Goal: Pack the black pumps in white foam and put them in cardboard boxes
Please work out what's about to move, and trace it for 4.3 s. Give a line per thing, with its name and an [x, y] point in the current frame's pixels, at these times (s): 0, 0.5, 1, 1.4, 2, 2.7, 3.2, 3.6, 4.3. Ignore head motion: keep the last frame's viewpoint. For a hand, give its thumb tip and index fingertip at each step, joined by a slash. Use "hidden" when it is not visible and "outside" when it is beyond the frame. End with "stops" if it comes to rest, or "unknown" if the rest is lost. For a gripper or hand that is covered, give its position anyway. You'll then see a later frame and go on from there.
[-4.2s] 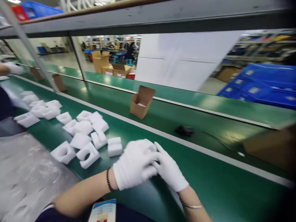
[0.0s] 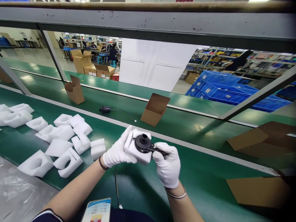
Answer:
white foam sleeve: hidden hidden [113, 128] [124, 148] [124, 145] [179, 138] hidden hidden hidden
black pump with cable: [144, 143] [134, 144] [111, 122] [127, 143] [118, 132] [189, 131] [201, 116] [188, 115] [170, 117]
right hand: [154, 152]/[158, 148] [145, 148]/[148, 145] [123, 163]/[120, 156] [140, 130]/[134, 133] [131, 135]/[129, 129] [187, 134]/[186, 125] [201, 120]/[197, 113] [190, 122]/[184, 113] [173, 121]/[169, 121]

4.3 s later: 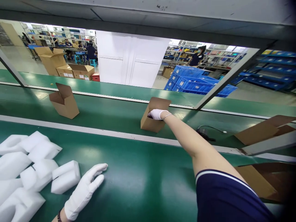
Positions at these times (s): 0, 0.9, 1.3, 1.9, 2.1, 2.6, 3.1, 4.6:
white foam sleeve: [21, 206] [30, 200] [77, 183] [117, 171] [118, 173] [113, 177] [110, 176] [114, 175]
left hand: [103, 174]/[106, 166] outside [57, 212]/[59, 179] [116, 183]/[111, 157] [113, 184]/[111, 158] [113, 183]/[109, 161] [111, 181]/[107, 160] unknown
right hand: [154, 120]/[149, 120] [71, 189]/[67, 187] outside/[76, 162] [125, 174]/[121, 153] [124, 174]/[119, 157] [125, 175]/[117, 159] [122, 175]/[117, 159] [126, 173]/[117, 159]

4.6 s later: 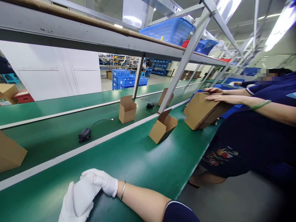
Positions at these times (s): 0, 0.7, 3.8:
white foam sleeve: [86, 194] [88, 196] [65, 193]
black pump with cable: [84, 135] [84, 135] [49, 192]
right hand: [91, 181]/[82, 176] [92, 181]/[82, 177] [76, 181]/[76, 171]

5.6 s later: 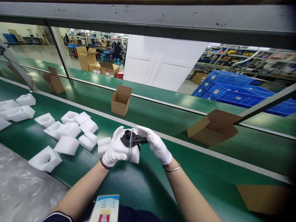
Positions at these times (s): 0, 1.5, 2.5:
black pump with cable: [131, 139] [183, 114] [160, 115]
right hand: [143, 141]/[136, 129] [183, 121]/[183, 116] [160, 120]/[159, 117]

